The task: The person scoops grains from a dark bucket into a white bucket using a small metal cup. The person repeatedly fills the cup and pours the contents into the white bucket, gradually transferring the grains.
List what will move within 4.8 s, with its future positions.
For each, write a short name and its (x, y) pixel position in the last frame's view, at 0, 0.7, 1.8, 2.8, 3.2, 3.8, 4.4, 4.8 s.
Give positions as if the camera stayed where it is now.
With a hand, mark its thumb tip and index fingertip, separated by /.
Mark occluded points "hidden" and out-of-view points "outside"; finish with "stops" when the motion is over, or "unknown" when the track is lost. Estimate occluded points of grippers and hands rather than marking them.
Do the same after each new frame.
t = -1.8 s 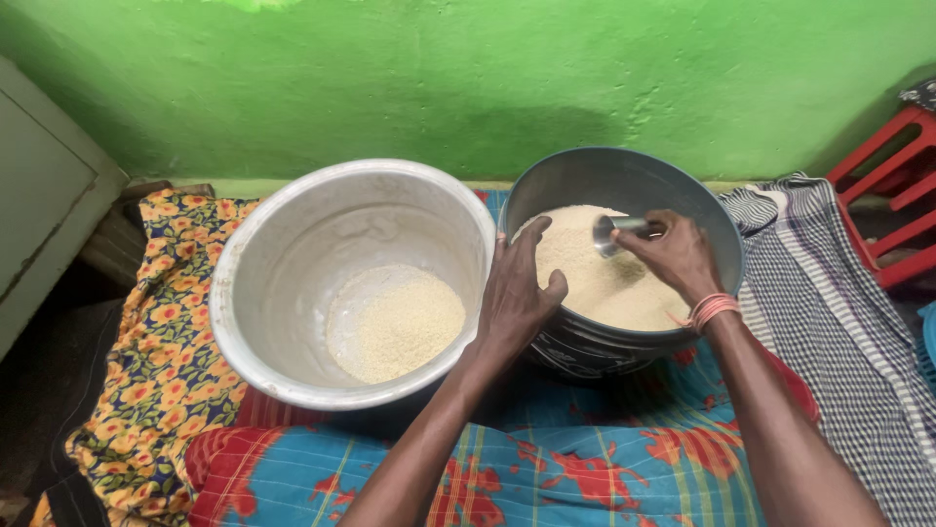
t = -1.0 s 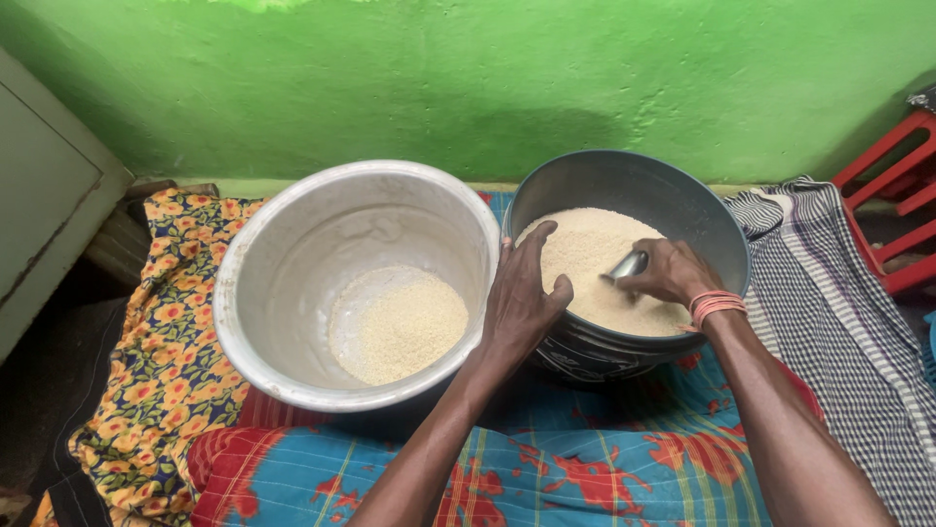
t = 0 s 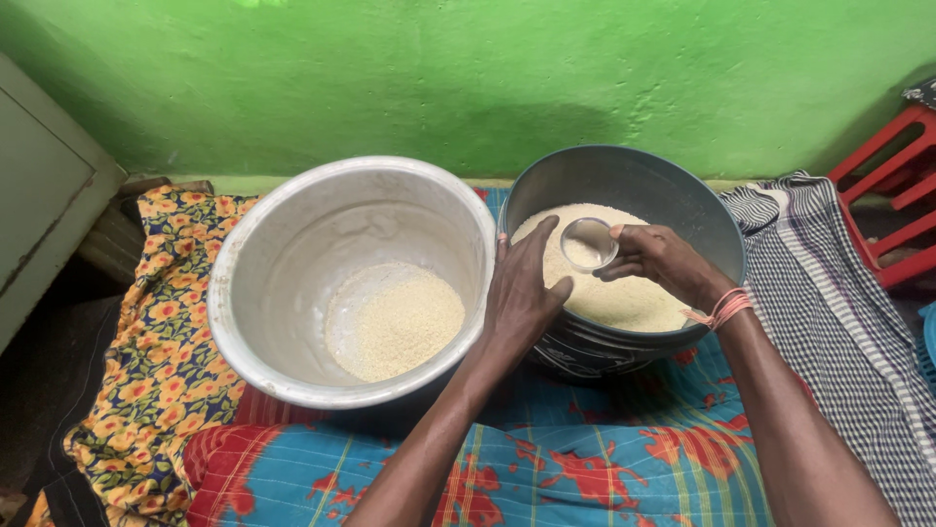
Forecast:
small metal cup: (588, 246) (567, 241) (356, 255) (352, 252) (344, 247) (350, 240) (560, 229) (574, 245)
left hand: (566, 282)/(552, 217) (573, 278)/(551, 217) (352, 284)/(358, 229) (336, 275)/(358, 227) (323, 258)/(353, 222) (338, 253)/(357, 216) (557, 259)/(536, 198) (578, 271)/(556, 219)
right hand: (619, 229)/(599, 246) (609, 237)/(590, 251) (612, 251)/(623, 233) (605, 257)/(618, 228) (606, 256)/(619, 230) (605, 254)/(619, 227) (610, 229)/(593, 227) (609, 235)/(585, 231)

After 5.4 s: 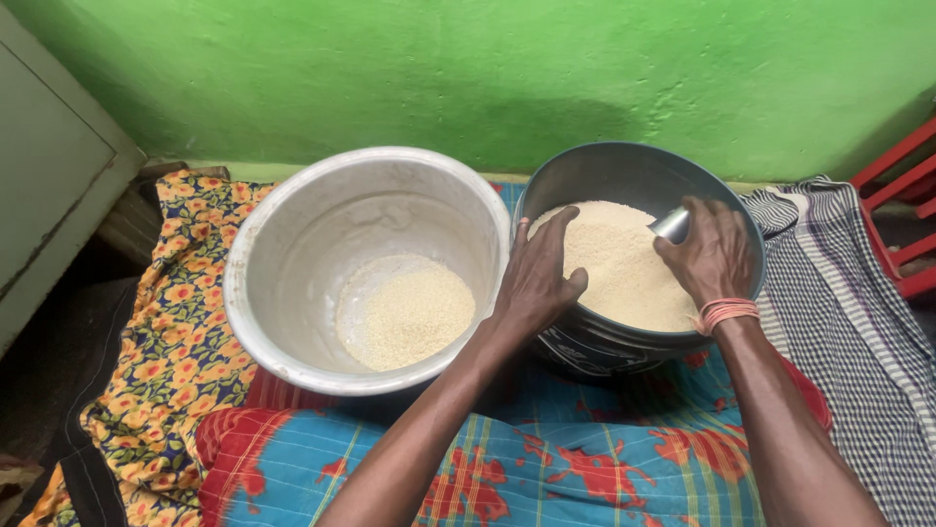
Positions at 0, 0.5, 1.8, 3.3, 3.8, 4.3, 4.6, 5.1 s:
small metal cup: (673, 225) (639, 288) (592, 229) (373, 255) (360, 249) (344, 242) (341, 241) (359, 233)
left hand: (575, 272)/(569, 206) (576, 268)/(568, 208) (597, 268)/(574, 212) (364, 282)/(370, 230) (350, 278)/(361, 227) (332, 265)/(346, 216) (330, 267)/(343, 213) (348, 259)/(352, 204)
right hand: (656, 244)/(688, 200) (624, 299)/(641, 272) (633, 232)/(615, 249) (627, 261)/(637, 249) stops

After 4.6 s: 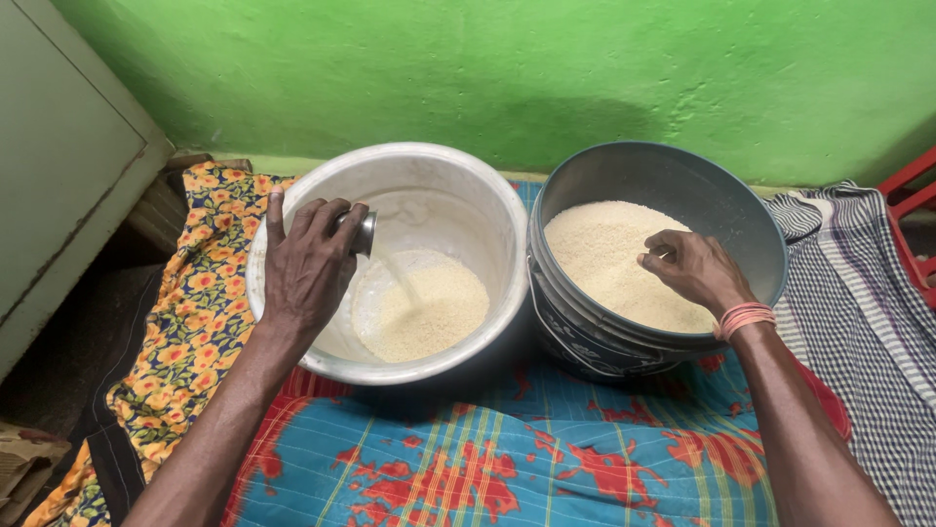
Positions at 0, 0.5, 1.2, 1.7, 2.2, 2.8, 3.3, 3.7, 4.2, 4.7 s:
small metal cup: (358, 233) (375, 225) (600, 227) (610, 240) (660, 248) (604, 297) (608, 251) (609, 247) (574, 220) (413, 233)
left hand: (347, 259)/(360, 206) (364, 251)/(370, 197) (598, 257)/(581, 197) (603, 267)/(589, 209) (578, 262)/(577, 206) (575, 262)/(576, 209) (569, 265)/(579, 207) (615, 283)/(591, 219) (586, 260)/(560, 199) (423, 264)/(406, 207)
right hand: (641, 261)/(653, 249) (640, 259)/(652, 247) (658, 217)/(626, 227) (645, 232)/(625, 226) (650, 260)/(675, 231) (613, 290)/(624, 277) (639, 231)/(617, 254) (638, 228)/(611, 246) (623, 245)/(631, 263) (626, 243)/(635, 244)

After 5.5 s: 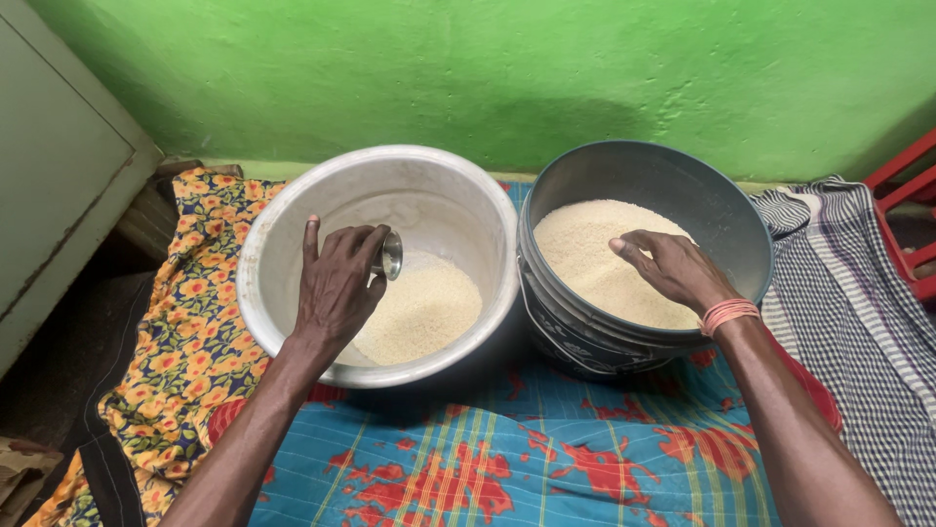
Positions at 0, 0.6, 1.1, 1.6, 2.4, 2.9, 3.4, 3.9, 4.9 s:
small metal cup: (383, 255) (372, 240) (368, 227) (359, 206) (587, 221) (598, 228) (646, 234) (644, 242) (598, 240)
left hand: (373, 278)/(383, 231) (360, 258)/(375, 214) (358, 247)/(374, 199) (348, 224)/(376, 188) (593, 253)/(570, 195) (587, 261)/(574, 199) (561, 250)/(546, 201) (566, 254)/(548, 204) (567, 258)/(557, 206)
right hand: (613, 244)/(624, 246) (613, 246)/(624, 249) (612, 247)/(624, 249) (614, 245)/(626, 247) (641, 215)/(616, 231) (630, 221)/(621, 214) (634, 249)/(664, 218) (634, 261)/(656, 233) (625, 221)/(603, 246)

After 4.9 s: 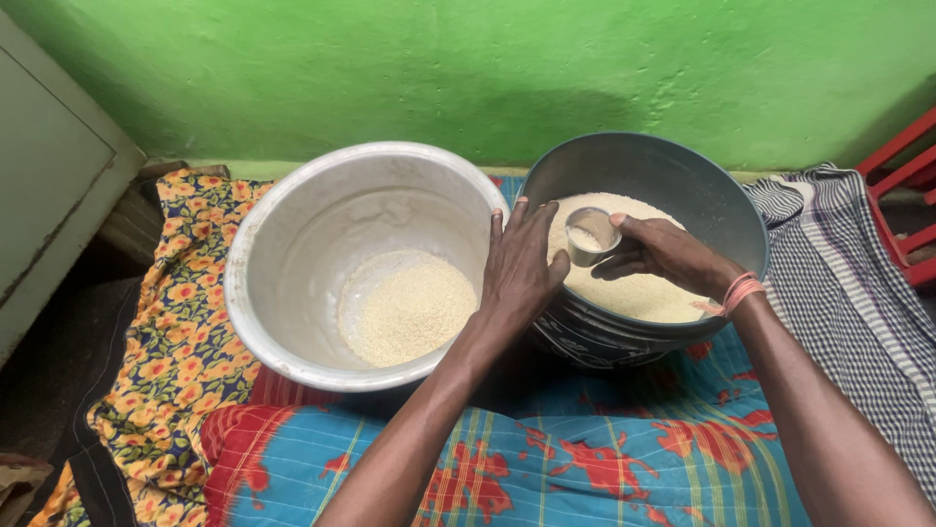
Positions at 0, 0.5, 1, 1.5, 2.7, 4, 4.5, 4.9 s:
small metal cup: (591, 236) (589, 235) (470, 213) (386, 241) (344, 221) (591, 226) (670, 229) (644, 289)
left hand: (559, 255)/(548, 203) (592, 272)/(565, 214) (479, 250)/(457, 191) (384, 269)/(383, 219) (328, 246)/(348, 197) (577, 259)/(566, 196) (557, 261)/(556, 203) (556, 261)/(558, 203)
right hand: (618, 216)/(596, 242) (624, 210)/(586, 237) (620, 223)/(629, 224) (616, 226)/(628, 223) (617, 229)/(628, 226) (616, 219)/(609, 212) (659, 249)/(688, 208) (622, 289)/(647, 291)

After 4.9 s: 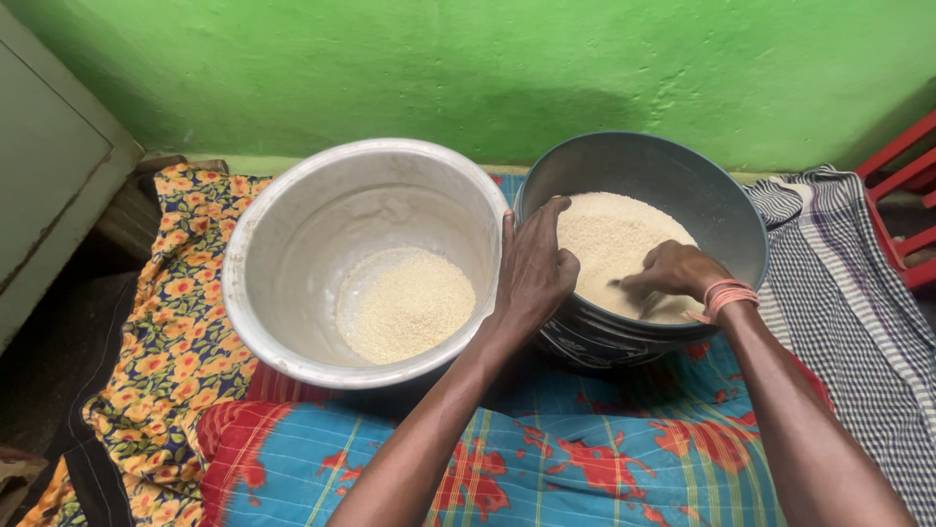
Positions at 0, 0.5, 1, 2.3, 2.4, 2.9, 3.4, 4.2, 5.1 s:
small metal cup: (643, 287) (599, 256) (595, 236) (374, 250) (371, 250) (352, 245) (342, 240) (585, 214) (671, 250)
left hand: (557, 258)/(560, 200) (550, 257)/(562, 203) (599, 271)/(577, 216) (370, 278)/(375, 226) (367, 279)/(372, 227) (347, 274)/(355, 222) (322, 261)/(345, 214) (582, 253)/(562, 189) (574, 260)/(564, 197)
right hand: (621, 286)/(647, 289) (617, 243)/(617, 247) (623, 217)/(595, 239) (617, 231)/(629, 230) (616, 232)/(629, 230) (617, 233)/(629, 231) (617, 233)/(629, 230) (633, 216)/(605, 203) (666, 264)/(685, 233)

